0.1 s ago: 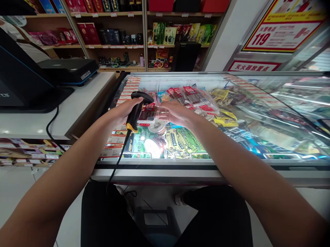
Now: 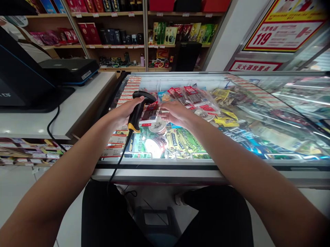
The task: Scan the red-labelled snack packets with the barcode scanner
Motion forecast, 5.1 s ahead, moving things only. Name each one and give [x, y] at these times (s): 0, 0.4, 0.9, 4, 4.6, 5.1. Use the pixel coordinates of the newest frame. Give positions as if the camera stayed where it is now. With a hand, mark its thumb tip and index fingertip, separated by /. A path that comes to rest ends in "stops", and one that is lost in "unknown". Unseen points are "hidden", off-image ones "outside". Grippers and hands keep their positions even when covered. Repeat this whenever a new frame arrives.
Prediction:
black and yellow barcode scanner: [138, 110] [140, 110] [141, 111] [215, 93] [202, 98] [203, 94]
left hand: [147, 95]/[149, 104] [149, 94]/[152, 108] [152, 97]/[151, 114] [181, 93]/[168, 91] [171, 99]/[156, 94] [177, 97]/[166, 91]
right hand: [156, 105]/[157, 107] [173, 88]/[172, 89] [175, 88]/[174, 88] [214, 84]/[211, 88] [198, 87]/[196, 91] [201, 85]/[197, 90]

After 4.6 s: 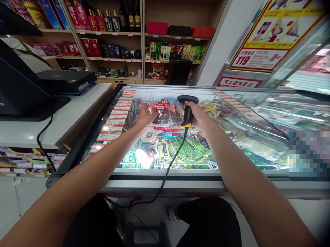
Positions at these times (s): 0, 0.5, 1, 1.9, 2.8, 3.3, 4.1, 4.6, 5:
black and yellow barcode scanner: [188, 111] [189, 108] [192, 106] [195, 102] [173, 120] [177, 116] [173, 124] [170, 126] [171, 123]
red-labelled snack packet: hidden hidden hidden hidden [123, 107] [117, 118] [125, 112] [121, 110] [119, 113]
left hand: [160, 112]/[148, 106] [166, 110]/[158, 103] [165, 119]/[151, 108] unknown
right hand: [184, 102]/[183, 105] [186, 100]/[183, 104] [189, 98]/[188, 102] [189, 93]/[188, 100] [163, 117]/[168, 122] [167, 108]/[172, 113] [162, 120]/[166, 124] [158, 123]/[165, 129] [160, 119]/[165, 123]

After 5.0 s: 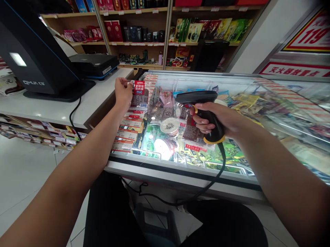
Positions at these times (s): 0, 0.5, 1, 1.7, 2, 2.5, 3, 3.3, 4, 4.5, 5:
black and yellow barcode scanner: [206, 113] [207, 113] [222, 99] [223, 106] [208, 115] [208, 117] [211, 114] [214, 108] [212, 109] [219, 103] [225, 112]
red-labelled snack packet: [144, 98] [140, 103] [136, 105] stops
red-labelled snack packet: hidden hidden [189, 109] [182, 113] [164, 89] [162, 88] [160, 89] [161, 107] [157, 108] [152, 108] [150, 108]
right hand: [193, 108]/[198, 113] [194, 107]/[200, 112] [211, 95]/[213, 98] [207, 102]/[212, 104] [193, 110]/[198, 114] [192, 109]/[198, 114] [195, 107]/[200, 112] [204, 100]/[206, 103] [199, 102]/[204, 105] [209, 96]/[210, 100] [209, 106]/[218, 109]

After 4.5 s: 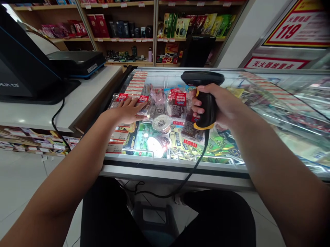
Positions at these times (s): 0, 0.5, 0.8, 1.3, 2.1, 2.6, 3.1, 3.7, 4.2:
black and yellow barcode scanner: [206, 97] [213, 106] [209, 107] [228, 83] [203, 107] [204, 103] [204, 101] [197, 105] [197, 108]
red-labelled snack packet: [178, 106] [178, 106] [178, 106] [172, 97] [147, 82] [145, 103] [146, 105] [142, 104] hidden
red-labelled snack packet: hidden hidden hidden hidden [178, 107] [178, 107] [178, 107] [178, 105] [154, 89]
left hand: [147, 116]/[147, 102] [182, 144]/[193, 131] [183, 145]/[193, 135] [162, 104]/[165, 102] [139, 95]/[140, 94] [132, 100]/[136, 100] [156, 115]/[150, 103] [169, 116]/[168, 104] [144, 96]/[145, 90]
right hand: [196, 90]/[197, 94] [197, 101]/[206, 104] [195, 102]/[201, 104] [216, 81]/[215, 80] [188, 102]/[194, 103] [192, 96]/[194, 99] [193, 94]/[195, 96] [186, 97]/[186, 101] [184, 98]/[189, 103]

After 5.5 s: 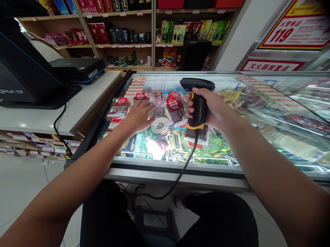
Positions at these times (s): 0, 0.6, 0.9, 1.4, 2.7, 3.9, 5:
black and yellow barcode scanner: [198, 102] [197, 102] [196, 103] [196, 110] [190, 110] [207, 115] [198, 114]
red-labelled snack packet: [175, 110] [175, 110] [176, 110] [152, 94] [117, 105] [115, 108] [115, 108]
red-labelled snack packet: [196, 133] [196, 133] [196, 133] [196, 133] [196, 133] [196, 133] [148, 93]
left hand: [156, 116]/[155, 106] [158, 118]/[157, 114] [177, 121]/[177, 120] [146, 97]/[144, 92] [120, 99]/[108, 101] [181, 135]/[183, 128] [141, 97]/[141, 88]
right hand: [190, 89]/[191, 97] [189, 90]/[191, 98] [188, 91]/[189, 98] [182, 102]/[185, 105] [180, 103]/[184, 105] [193, 115]/[195, 111] [182, 105]/[185, 109]

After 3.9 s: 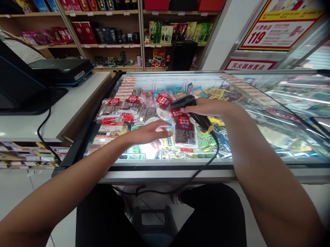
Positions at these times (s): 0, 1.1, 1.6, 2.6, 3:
black and yellow barcode scanner: [195, 113] [186, 113] [185, 115] [184, 109] [187, 107]
red-labelled snack packet: [184, 131] [138, 94] [137, 93] [106, 106] [113, 106]
left hand: [171, 133]/[174, 126] [131, 98]/[130, 89] [130, 97]/[130, 88] [102, 101]/[103, 99] [118, 104]/[115, 99]
right hand: [182, 113]/[184, 110] [171, 104]/[174, 109] [169, 107]/[173, 111] [171, 100]/[174, 106] [173, 99]/[178, 104]

